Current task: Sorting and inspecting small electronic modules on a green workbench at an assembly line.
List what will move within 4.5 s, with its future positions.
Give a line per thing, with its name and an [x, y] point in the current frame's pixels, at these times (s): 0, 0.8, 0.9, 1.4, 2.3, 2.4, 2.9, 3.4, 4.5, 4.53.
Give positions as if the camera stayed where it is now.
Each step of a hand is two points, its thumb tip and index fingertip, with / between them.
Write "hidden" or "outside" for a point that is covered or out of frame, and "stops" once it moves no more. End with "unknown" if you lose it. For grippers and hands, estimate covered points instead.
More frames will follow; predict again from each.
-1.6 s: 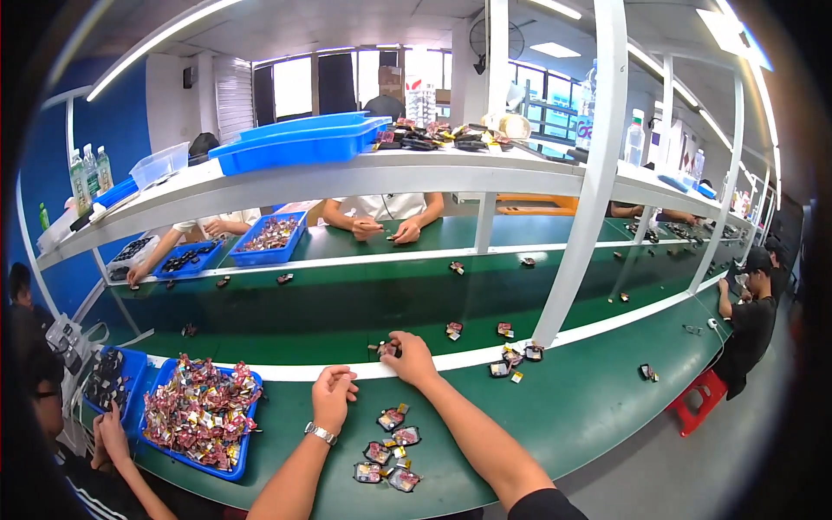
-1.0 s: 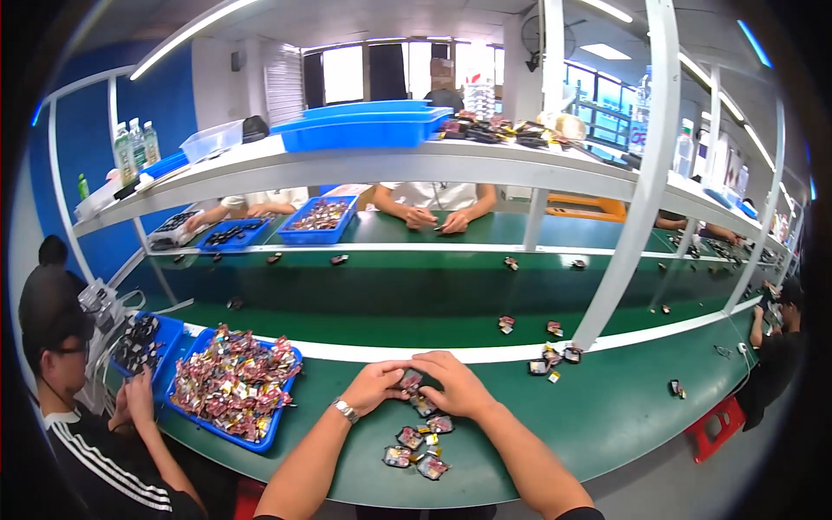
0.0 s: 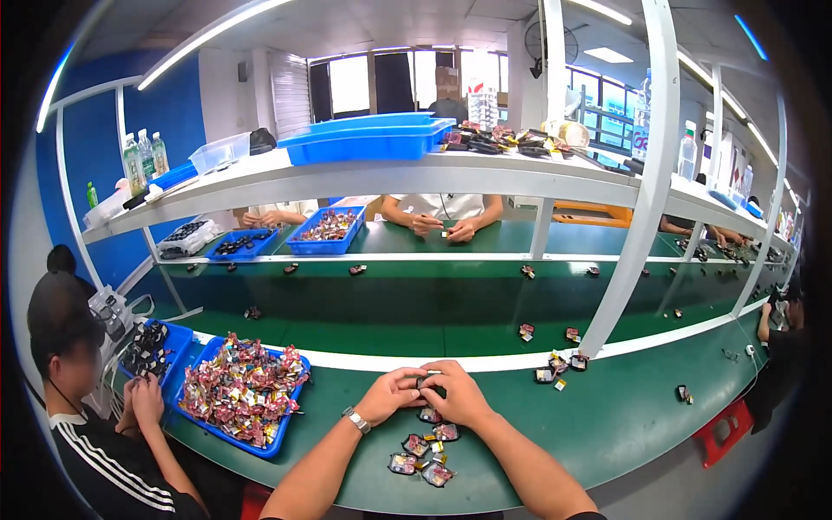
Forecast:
black electronic module with red circuit board: [425, 385] [430, 386] [430, 386] [434, 384] [432, 382] [432, 381] [433, 382] [434, 382] [439, 376] [438, 375]

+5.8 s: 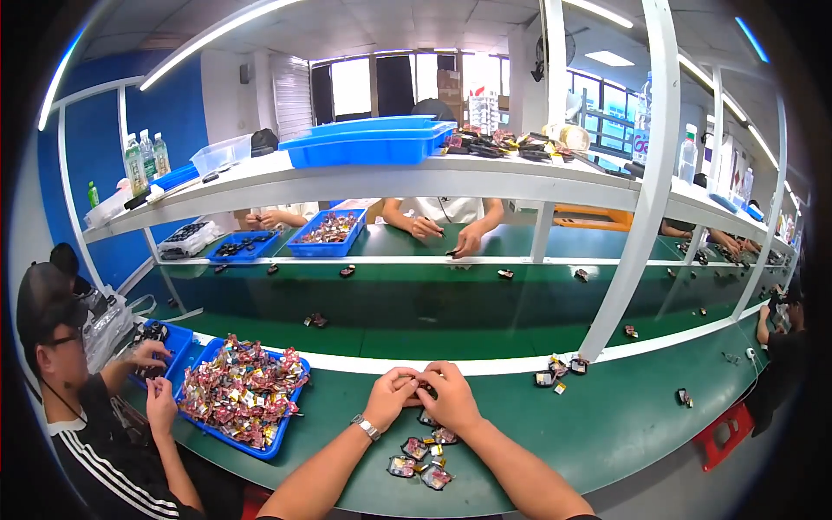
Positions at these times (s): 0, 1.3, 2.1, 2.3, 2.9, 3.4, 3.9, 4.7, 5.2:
black electronic module with red circuit board: [425, 387] [552, 331] stops
black electronic module with red circuit board: [426, 419] [426, 419] [434, 393] [423, 388] stops
right hand: [422, 388]/[422, 379] [437, 399]/[455, 378] [432, 402]/[431, 369] [426, 395]/[429, 371] [429, 394]/[433, 388] [430, 394]/[428, 388] [427, 400]/[426, 393] [422, 394]/[422, 387] [420, 395]/[419, 388]

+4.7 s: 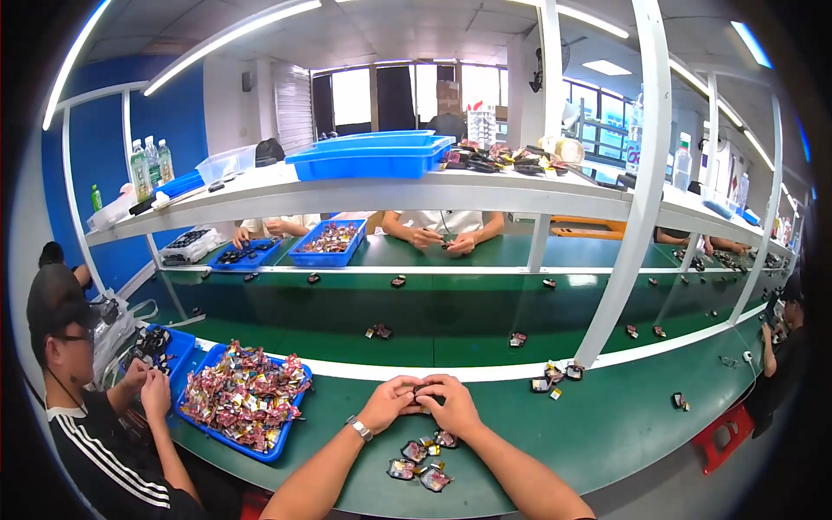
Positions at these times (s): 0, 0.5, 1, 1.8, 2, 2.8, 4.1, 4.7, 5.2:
black electronic module with red circuit board: [421, 393] [424, 391] [423, 386] [422, 385] [421, 383] [418, 390] [421, 393] [421, 394] [469, 328]
right hand: [421, 399]/[421, 392] [420, 400]/[418, 393] [416, 401]/[413, 393] [416, 399]/[413, 390] [417, 401]/[414, 391] [425, 394]/[423, 385] [426, 390]/[427, 381] [423, 390]/[426, 382] [463, 338]/[473, 329]

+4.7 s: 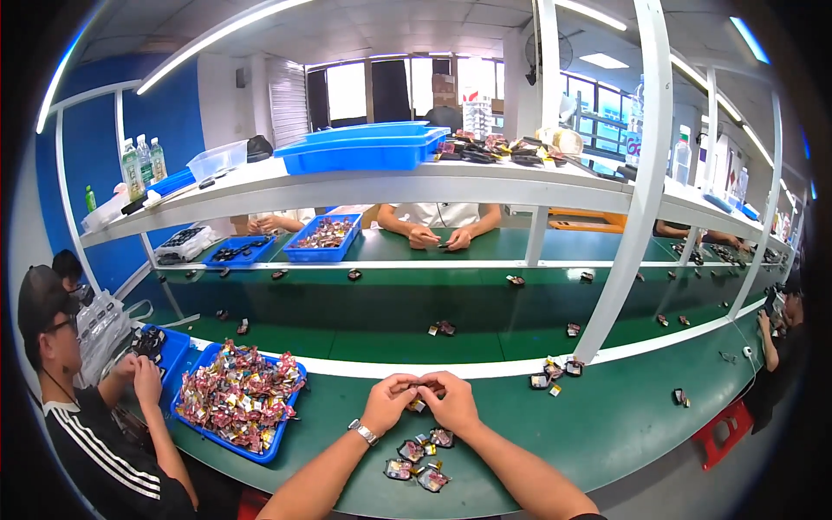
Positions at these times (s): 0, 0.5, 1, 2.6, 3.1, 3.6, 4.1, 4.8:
black electronic module with red circuit board: [419, 393] [469, 324] [558, 342] stops
black electronic module with red circuit board: [443, 328] [443, 328] [426, 376] [422, 397] [425, 396] [423, 395] [423, 389] [427, 386]
left hand: [415, 391]/[418, 379] [413, 388]/[417, 378] [398, 373]/[408, 373] [417, 401]/[429, 385] [417, 398]/[426, 386] [413, 395]/[423, 385] stops
right hand: [422, 388]/[424, 379] [462, 333]/[472, 324] [440, 384]/[433, 352] [428, 405]/[429, 401] [424, 406]/[426, 400] [423, 405]/[421, 397] [422, 401]/[419, 391] [420, 399]/[416, 390]

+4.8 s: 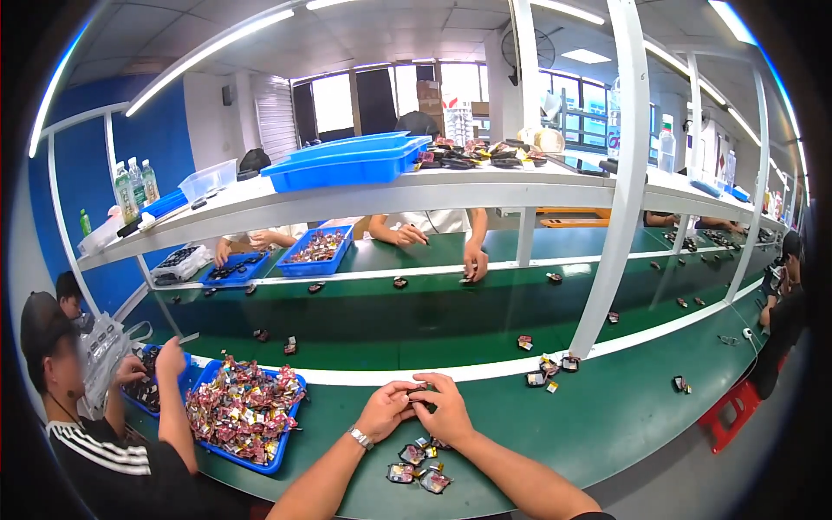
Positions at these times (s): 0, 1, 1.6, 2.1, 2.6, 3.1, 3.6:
black electronic module with red circuit board: [420, 390] [415, 388] [412, 391] [408, 396] [418, 394] [412, 398] [428, 341]
left hand: [406, 395]/[414, 387] [403, 393]/[409, 383] [407, 392]/[414, 381] [408, 393]/[414, 383] [409, 393]/[414, 385] [410, 393]/[413, 387] [380, 374]/[376, 390]
right hand: [416, 404]/[412, 395] [416, 403]/[411, 393] [418, 397]/[415, 389] [415, 397]/[414, 390] [417, 396]/[415, 388] [419, 394]/[420, 384] [434, 331]/[440, 326]

